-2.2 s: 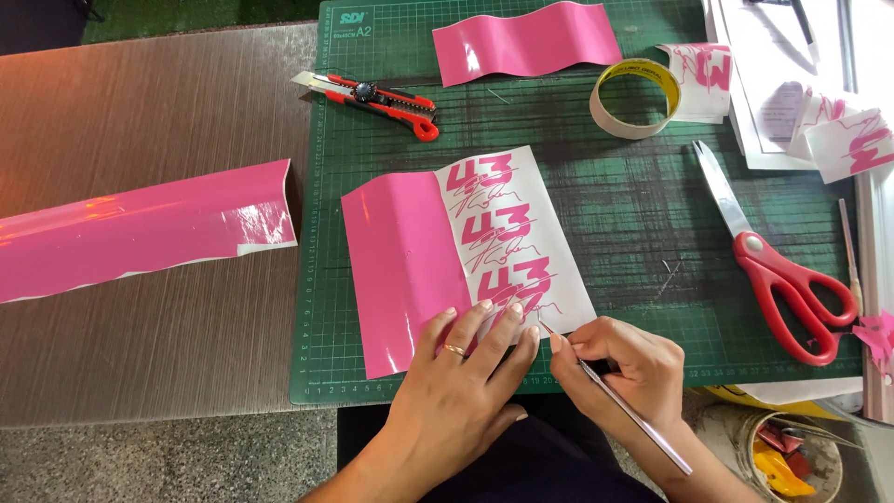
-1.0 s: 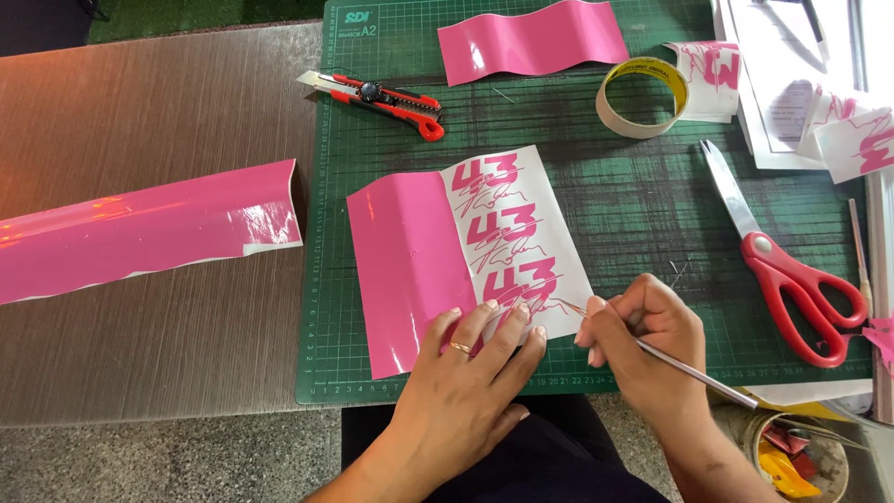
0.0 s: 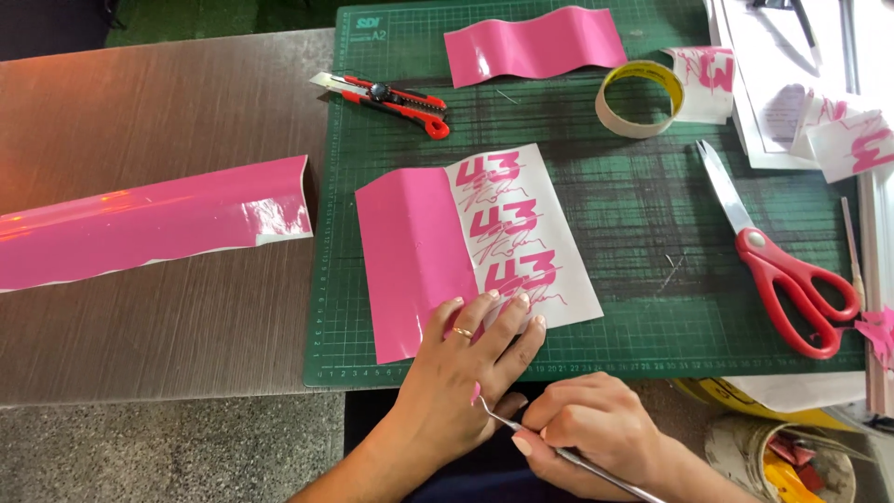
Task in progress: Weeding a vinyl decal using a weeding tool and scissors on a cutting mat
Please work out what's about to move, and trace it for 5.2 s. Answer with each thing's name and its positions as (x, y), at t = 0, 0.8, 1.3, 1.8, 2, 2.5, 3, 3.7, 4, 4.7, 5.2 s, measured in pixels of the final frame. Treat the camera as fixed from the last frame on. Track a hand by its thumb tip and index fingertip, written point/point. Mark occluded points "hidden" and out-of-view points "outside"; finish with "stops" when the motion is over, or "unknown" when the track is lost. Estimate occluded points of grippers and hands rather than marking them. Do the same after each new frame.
pink and white vinyl decal sheet with 43 designs: (471, 251) (471, 251) (471, 251) (471, 251) (471, 251) (471, 251) (471, 251) (469, 251) (462, 267) (450, 279) (448, 280)
metal weeding hook tool: (580, 462) (634, 356) (601, 363) (590, 368) (584, 367) (569, 378) (593, 361) (568, 383) (580, 369) (606, 340) (595, 354)
small pink vinyl scrap: (476, 393) (472, 390) (464, 395) (461, 384) (456, 386) (456, 386) (455, 383) (446, 320) (443, 296) (432, 288) (418, 275)
left hand: (520, 395)/(534, 325) (519, 403)/(538, 323) (503, 398)/(517, 316) (511, 397)/(517, 319) (500, 390)/(517, 314) (498, 390)/(511, 318) (496, 390)/(517, 314) (467, 305)/(491, 261) (488, 319)/(492, 268) (489, 325)/(491, 284) (495, 308)/(489, 294)
right hand: (515, 434)/(558, 441) (576, 314)/(590, 300) (551, 311)/(565, 326) (544, 313)/(561, 331) (539, 315)/(554, 334) (519, 329)/(544, 354) (531, 321)/(561, 344) (520, 326)/(556, 357) (527, 326)/(549, 344) (542, 310)/(562, 322) (533, 324)/(558, 338)

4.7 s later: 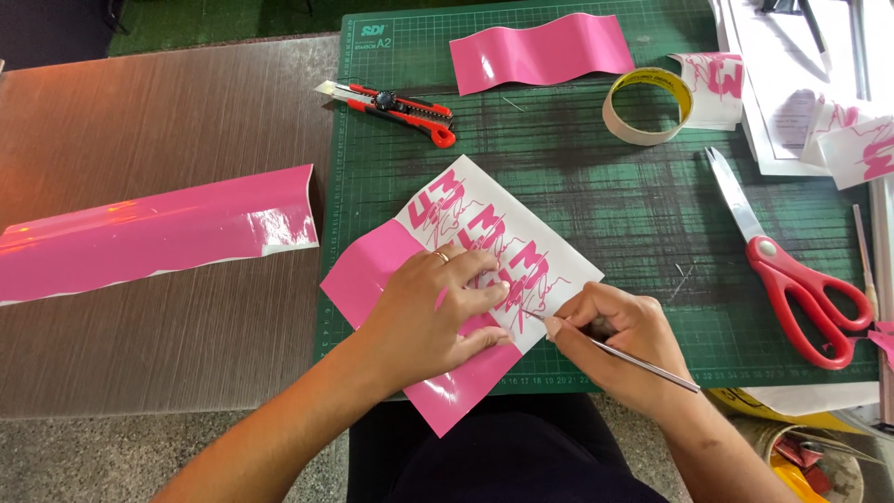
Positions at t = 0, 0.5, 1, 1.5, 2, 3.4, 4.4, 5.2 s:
metal weeding hook tool: (617, 354) (607, 368) (596, 380) (610, 356) (614, 353) (614, 351) (625, 330) (618, 333)
small pink vinyl scrap: (440, 299) (427, 287) (431, 289) (430, 287) (439, 297) (439, 289) stops
left hand: (497, 336)/(500, 295) (504, 320)/(498, 306) (506, 319)/(495, 319) (507, 314)/(502, 309) (511, 306)/(504, 304) (511, 283)/(508, 279) (511, 283)/(509, 276) (507, 274)/(501, 277)
right hand: (552, 322)/(572, 334) (543, 337)/(569, 352) (537, 342)/(566, 360) (547, 331)/(569, 347) (552, 325)/(576, 338) (558, 332)/(561, 334) (560, 304)/(584, 322) (556, 310)/(579, 325)

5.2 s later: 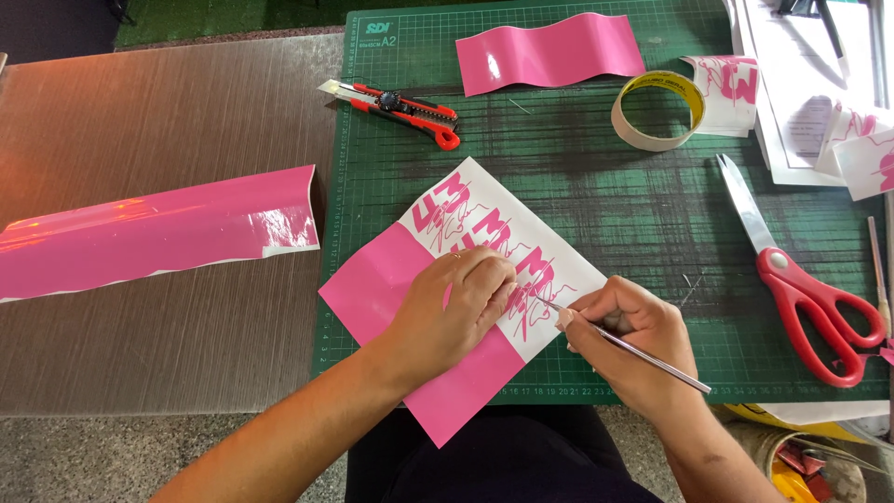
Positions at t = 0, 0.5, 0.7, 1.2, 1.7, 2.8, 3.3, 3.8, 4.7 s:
metal weeding hook tool: (624, 345) (628, 343) (634, 356) (619, 354) (616, 359) (472, 380) (759, 340) (628, 373) (618, 395)
small pink vinyl scrap: (447, 295) (446, 294) (446, 293) (444, 292) (430, 279) hidden (401, 306) (435, 306) (439, 309)
left hand: (513, 282)/(506, 286) (514, 283)/(507, 285) (513, 282)/(506, 285) (513, 281)/(503, 287) (506, 275)/(496, 288) (508, 314)/(509, 297) (484, 296)/(492, 298) (499, 354)/(506, 318) (499, 353)/(504, 334)
right hand: (561, 319)/(585, 336) (569, 312)/(589, 332) (568, 323)/(594, 339) (559, 322)/(582, 340) (558, 325)/(587, 344) (461, 349)/(472, 380) (855, 371)/(717, 255) (562, 342)/(576, 347) (550, 346)/(575, 373)

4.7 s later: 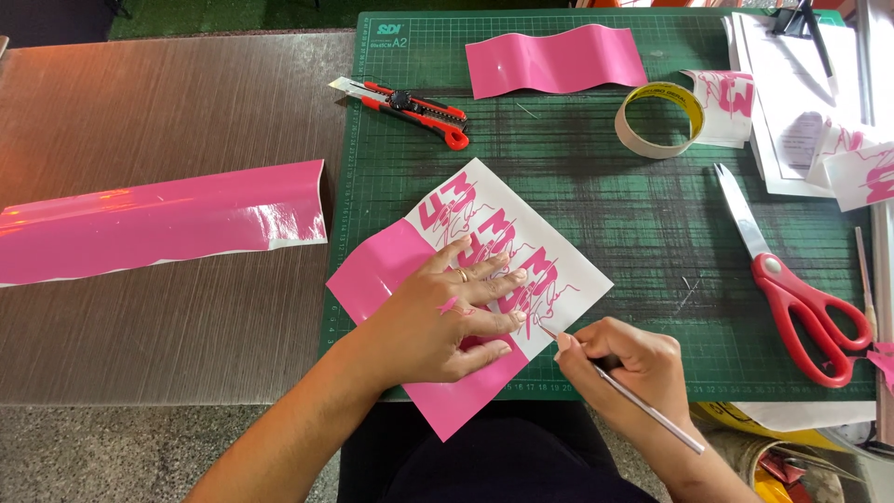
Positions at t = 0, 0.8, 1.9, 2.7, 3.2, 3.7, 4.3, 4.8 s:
metal weeding hook tool: (624, 391) (655, 377) (643, 371) (609, 390) (603, 395) (698, 425) outside outside
left hand: (507, 348)/(512, 331) (513, 350)/(518, 329) (514, 351)/(531, 334) (512, 351)/(526, 334) (536, 332)/(527, 324) (551, 356)/(556, 305) (549, 362)/(526, 347) (549, 402)/(534, 363)
right hand: (557, 343)/(582, 369) (585, 328)/(613, 362) (583, 329)/(599, 312) (554, 351)/(595, 360) (514, 352)/(573, 346) (581, 418)/(657, 398) (582, 467)/outside (614, 457)/outside

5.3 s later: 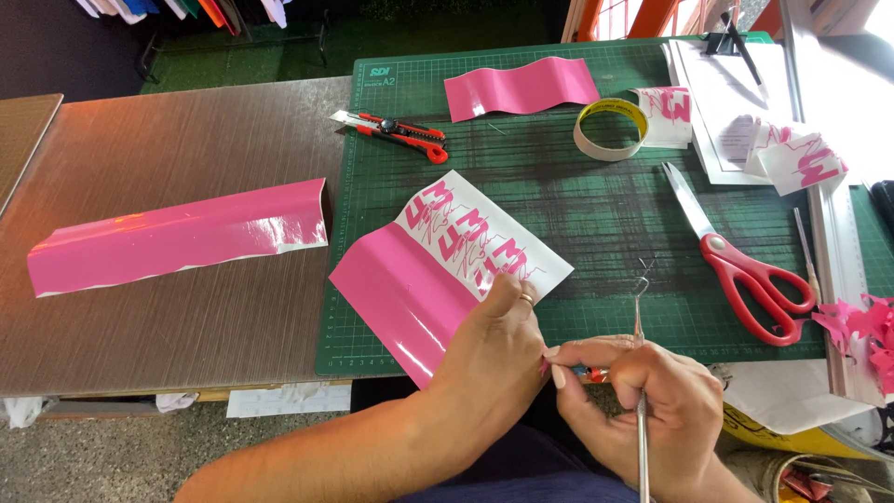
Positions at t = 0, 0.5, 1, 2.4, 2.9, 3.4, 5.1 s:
metal weeding hook tool: (641, 398) (640, 398) (624, 418) hidden hidden hidden (610, 255)
left hand: (526, 360)/(508, 336) (527, 364)/(511, 354) (523, 363)/(509, 358) (516, 364)/(508, 326) (452, 379)/(436, 333) (359, 332)/(343, 304) (378, 216)/(406, 174)
right hand: (557, 362)/(630, 411) (561, 356)/(630, 418) (558, 363)/(613, 433) (831, 330)/(846, 316) unknown

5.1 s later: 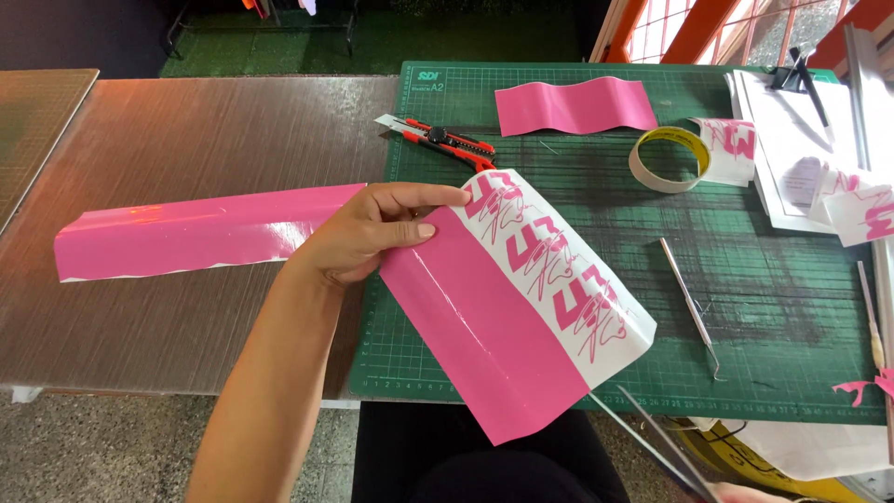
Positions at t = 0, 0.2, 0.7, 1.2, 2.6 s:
pink and white vinyl decal sheet with 43 designs: (513, 302) (518, 302) (521, 305) (517, 316) (526, 333)
red-handled scissors: hidden (666, 450) (653, 447) (649, 448) (633, 448)
left hand: (439, 239)/(469, 196) (438, 242)/(466, 205) (431, 256)/(459, 211) (431, 265)/(459, 218) (442, 292)/(475, 244)

